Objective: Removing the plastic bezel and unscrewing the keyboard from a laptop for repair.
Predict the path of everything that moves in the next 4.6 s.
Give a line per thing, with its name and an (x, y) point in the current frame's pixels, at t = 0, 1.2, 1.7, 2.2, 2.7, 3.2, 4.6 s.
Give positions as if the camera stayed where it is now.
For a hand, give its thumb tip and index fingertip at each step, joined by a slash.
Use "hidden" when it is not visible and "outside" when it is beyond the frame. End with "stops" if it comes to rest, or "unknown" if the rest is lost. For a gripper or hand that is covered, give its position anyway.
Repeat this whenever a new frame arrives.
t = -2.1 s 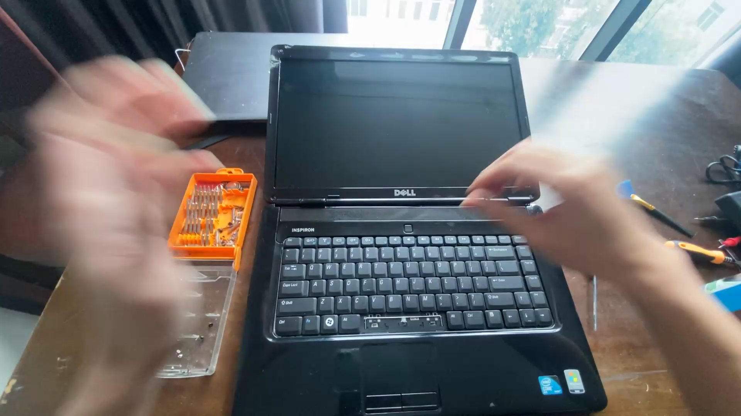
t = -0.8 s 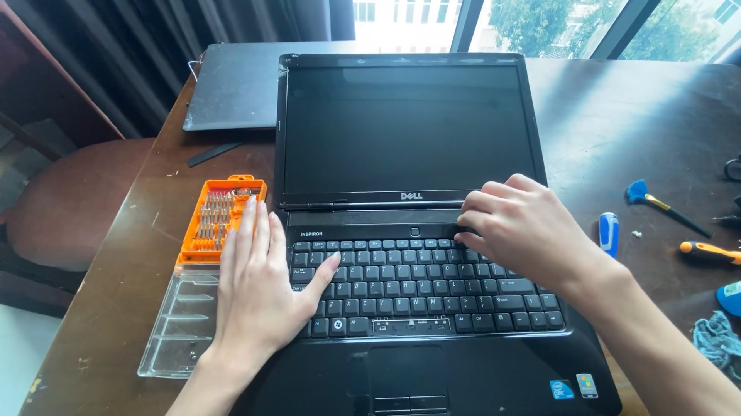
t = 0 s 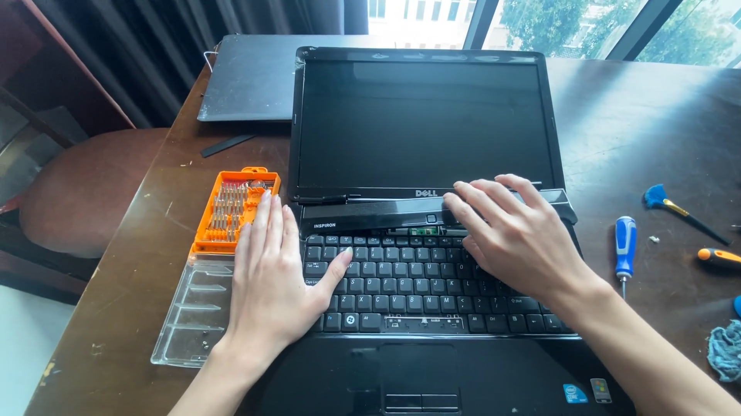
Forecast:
long black plastic bezel strip: (435, 211) (644, 135) (616, 163) (599, 128) (597, 125) (585, 121) (585, 121)
blue-handled screwdriver: (624, 268) (624, 268) (624, 268) (624, 268) (624, 268) (624, 268) (571, 186)
right hand: (470, 230)/(449, 197) (676, 193)/(664, 146) (606, 183)/(613, 160) (576, 146)/(595, 127) (582, 137)/(618, 133) (584, 240)/(590, 241) (573, 177)/(627, 130)

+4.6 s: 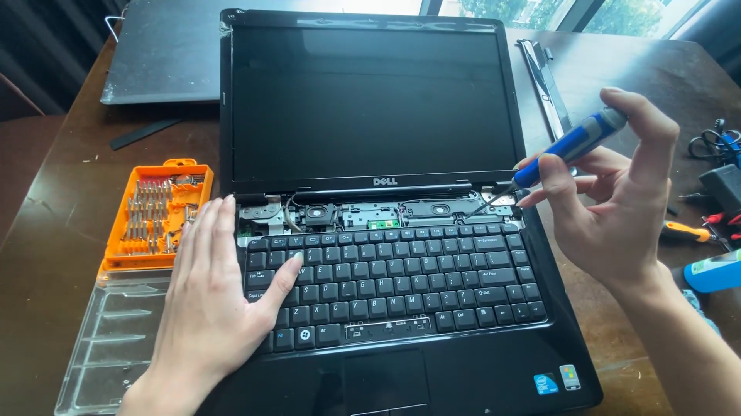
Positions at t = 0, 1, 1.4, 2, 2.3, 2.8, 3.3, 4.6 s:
blue-handled screwdriver: (541, 170) (497, 173) (501, 174) (507, 172) (509, 169) (516, 165) (508, 177) (512, 185)
right hand: (540, 158)/(599, 104) (479, 132)/(536, 122) (508, 114)/(536, 106) (536, 116)/(515, 93) (512, 113)/(520, 97) (553, 105)/(513, 94) (521, 125)/(486, 108) (497, 134)/(524, 144)

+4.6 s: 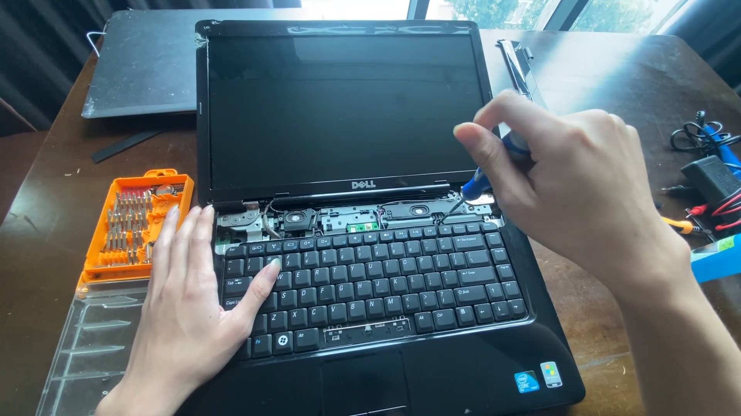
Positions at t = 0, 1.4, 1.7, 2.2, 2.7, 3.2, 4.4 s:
right hand: (463, 133)/(492, 142) (499, 140)/(492, 95) (505, 132)/(498, 98) (473, 143)/(497, 128) (473, 143)/(497, 126) (487, 148)/(487, 109) (501, 139)/(493, 101)

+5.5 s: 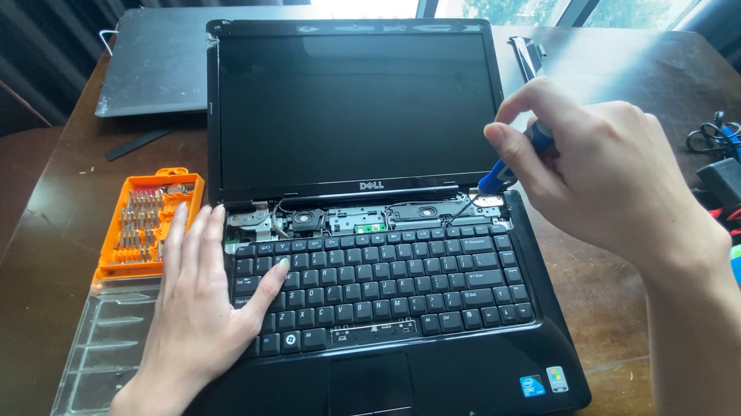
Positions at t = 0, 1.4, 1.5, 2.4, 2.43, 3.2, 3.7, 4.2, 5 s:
right hand: (496, 135)/(508, 129) (497, 144)/(499, 125) (493, 146)/(495, 122) (484, 142)/(492, 127) (484, 141)/(492, 127) (482, 148)/(491, 130) (482, 150)/(491, 126) (479, 146)/(490, 126) (500, 140)/(502, 121)

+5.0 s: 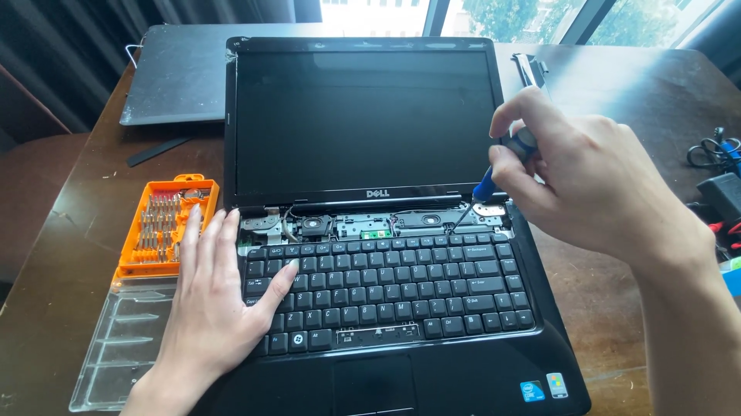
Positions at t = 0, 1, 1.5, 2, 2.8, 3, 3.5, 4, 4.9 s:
right hand: (499, 153)/(501, 135) (486, 158)/(496, 146) (487, 154)/(497, 143) (499, 147)/(500, 117) (507, 150)/(502, 136) (487, 144)/(496, 128) (501, 155)/(489, 130) (486, 146)/(508, 147) (506, 140)/(517, 147)

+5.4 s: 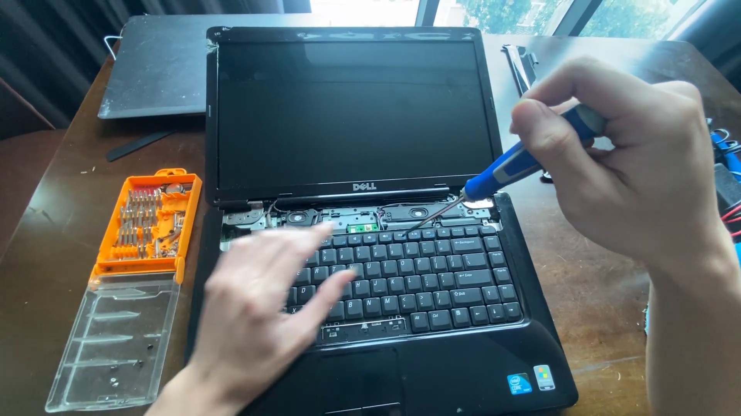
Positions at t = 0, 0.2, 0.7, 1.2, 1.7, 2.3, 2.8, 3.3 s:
blue-handled screwdriver: (496, 177) (490, 188) (479, 188) (385, 141) (361, 182) (358, 184) (356, 183) (316, 187)
tiny dark screw: (403, 236) (391, 248) (258, 310) (140, 364) hidden hidden hidden hidden
left hand: (349, 279)/(333, 226) (394, 273)/(383, 230) (135, 341)/(130, 324) (129, 379)/(125, 367) (28, 383)/(31, 368) (16, 383)/(21, 381) stops
right hand: (519, 107)/(531, 120) (516, 112)/(531, 129) (508, 119)/(517, 125) (417, 123)/(432, 87) (376, 161)/(398, 122) (376, 162)/(395, 126) (373, 162)/(392, 125) (313, 158)/(319, 122)

